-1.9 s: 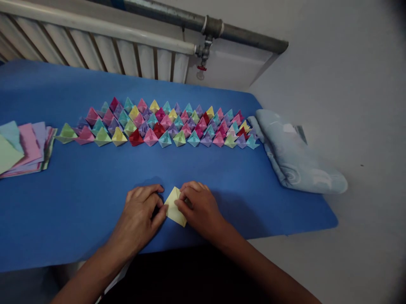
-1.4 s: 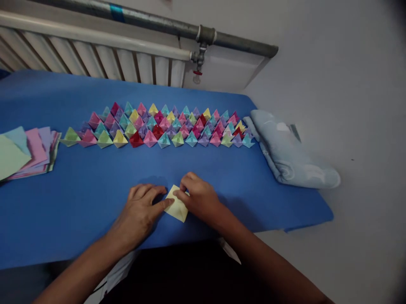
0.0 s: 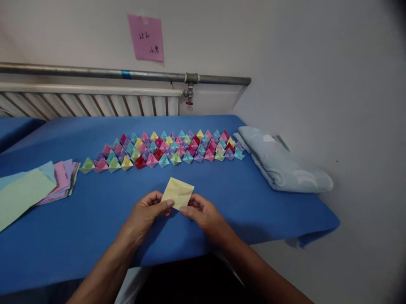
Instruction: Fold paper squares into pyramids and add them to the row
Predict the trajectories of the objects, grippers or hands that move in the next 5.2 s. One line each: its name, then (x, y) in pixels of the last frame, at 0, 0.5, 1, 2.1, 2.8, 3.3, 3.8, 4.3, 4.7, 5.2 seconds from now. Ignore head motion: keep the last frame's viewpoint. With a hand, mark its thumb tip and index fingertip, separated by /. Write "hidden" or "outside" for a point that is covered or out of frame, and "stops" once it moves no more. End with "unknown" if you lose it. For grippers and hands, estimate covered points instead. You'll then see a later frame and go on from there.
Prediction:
yellow folded origami paper: (178, 193) (182, 203) (181, 207) (178, 220) (179, 213) stops
left hand: (174, 199)/(165, 205) (177, 203)/(173, 204) (172, 206)/(178, 206) (169, 226)/(174, 219) (169, 219)/(170, 219) (171, 213)/(168, 218) (174, 214)/(169, 218) stops
right hand: (181, 209)/(178, 200) (185, 202)/(185, 208) (190, 203)/(181, 205) (188, 224)/(182, 221) (190, 217)/(190, 221) (190, 215)/(193, 220) stops

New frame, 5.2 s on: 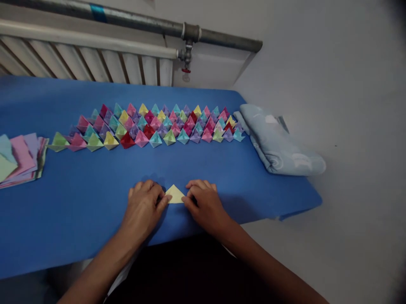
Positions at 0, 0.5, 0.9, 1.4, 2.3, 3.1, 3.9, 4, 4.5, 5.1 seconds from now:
yellow folded origami paper: (174, 196) (175, 195) (176, 194) (177, 195) (165, 196) (166, 198) (175, 196) stops
left hand: (168, 194)/(163, 199) (168, 194)/(173, 195) (172, 197)/(172, 193) (173, 197)/(173, 193) (164, 197)/(163, 189) (155, 195)/(151, 184) (169, 202)/(176, 199) (173, 200)/(177, 197) stops
right hand: (184, 196)/(188, 202) (185, 195)/(188, 201) (183, 196)/(190, 199) (191, 198)/(192, 198) (172, 195)/(168, 197) (173, 196)/(167, 196) (186, 194)/(182, 188) (191, 193)/(189, 188) stops

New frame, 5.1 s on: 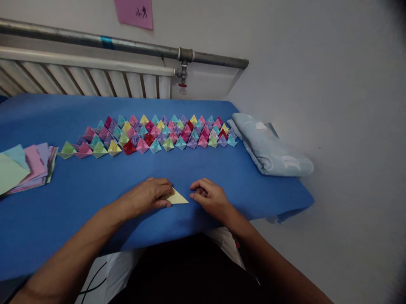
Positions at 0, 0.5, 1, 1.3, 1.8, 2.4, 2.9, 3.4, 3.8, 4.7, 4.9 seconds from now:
yellow folded origami paper: (176, 198) (175, 195) (177, 191) stops
left hand: (171, 203)/(174, 198) (171, 200)/(173, 196) (172, 196)/(173, 194) (173, 194)/(173, 194) (172, 192)/(173, 193) (171, 192)/(173, 193) (171, 192)/(174, 192) (172, 191)/(174, 192) (170, 195)/(175, 192) stops
right hand: (192, 194)/(190, 191) (185, 201)/(183, 192) (182, 200)/(182, 181) (177, 192)/(178, 176) (176, 195)/(177, 176) (176, 193)/(176, 177) (176, 195)/(175, 178) stops

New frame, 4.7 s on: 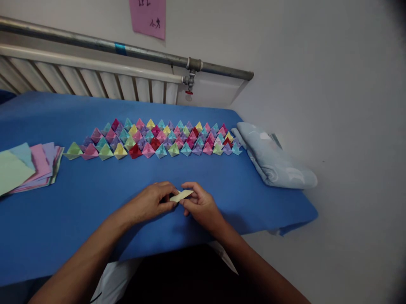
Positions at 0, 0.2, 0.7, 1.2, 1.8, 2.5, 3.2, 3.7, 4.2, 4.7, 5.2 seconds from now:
yellow folded origami paper: (181, 196) (181, 196) (182, 196) (184, 185) (183, 181) (189, 178) (194, 187) (192, 191) (190, 183) (183, 186) (177, 181)
left hand: (175, 201)/(179, 199) (174, 201)/(180, 199) (176, 202)/(179, 201) (178, 191)/(179, 194) (180, 184)/(180, 190) (184, 186)/(187, 188) (187, 179)/(186, 183) (183, 182)/(184, 184) (186, 191)/(185, 184) (178, 189)/(180, 182) (177, 182)/(176, 177)
right hand: (181, 200)/(181, 188) (181, 201)/(181, 188) (182, 199)/(181, 188) (185, 192)/(184, 175) (188, 186)/(183, 190) (190, 182)/(186, 182) (190, 182)/(192, 180) (189, 184)/(188, 186) (188, 182)/(183, 183) (185, 186)/(179, 185) (183, 186)/(175, 182)

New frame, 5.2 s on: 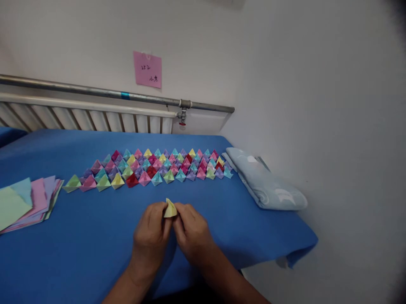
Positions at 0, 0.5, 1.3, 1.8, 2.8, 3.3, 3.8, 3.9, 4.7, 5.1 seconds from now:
yellow folded origami paper: (170, 209) (167, 207) (166, 206) (164, 206) (176, 216) (169, 215) (172, 218) (172, 216) (167, 224) (149, 216)
left hand: (170, 211)/(169, 206) (167, 207)/(167, 201) (166, 205)/(166, 202) (164, 205)/(166, 203) (167, 220)/(170, 213) (163, 217)/(165, 212) (170, 221)/(172, 212) (169, 218)/(168, 209) (162, 222)/(165, 213) (157, 213)/(154, 205)
right hand: (176, 214)/(169, 211) (174, 214)/(167, 210) (174, 210)/(165, 200) (173, 212)/(164, 208) (182, 214)/(176, 206) (183, 219)/(184, 207) (181, 219)/(172, 213) (179, 218)/(170, 212) (179, 223)/(167, 216) (171, 230)/(170, 220)

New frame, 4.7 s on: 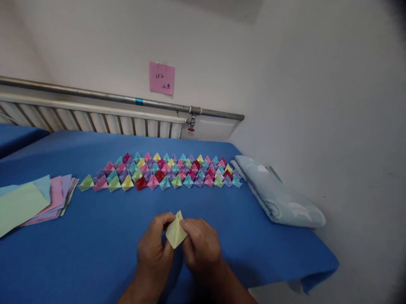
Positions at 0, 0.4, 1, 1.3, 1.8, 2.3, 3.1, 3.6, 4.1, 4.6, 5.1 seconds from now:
yellow folded origami paper: (176, 231) (158, 221) (175, 227) (192, 223) (204, 208) (216, 215) (215, 214) (225, 214) (215, 215) (222, 221) (220, 222)
left hand: (171, 228)/(174, 219) (166, 218)/(163, 210) (189, 222)/(182, 219) (203, 218)/(196, 218) (202, 212)/(198, 211) (211, 211)/(207, 206) (207, 215)/(203, 214) (215, 221)/(228, 216) (211, 214)/(205, 207) (214, 219)/(218, 208) (210, 219)/(216, 209)
right hand: (188, 231)/(177, 223) (181, 238)/(180, 227) (189, 215)/(185, 219) (206, 212)/(201, 215) (215, 218)/(215, 207) (227, 215)/(220, 206) (227, 217)/(223, 210) (233, 214)/(230, 210) (233, 212)/(232, 213) (224, 211)/(221, 213) (222, 206)/(224, 216)

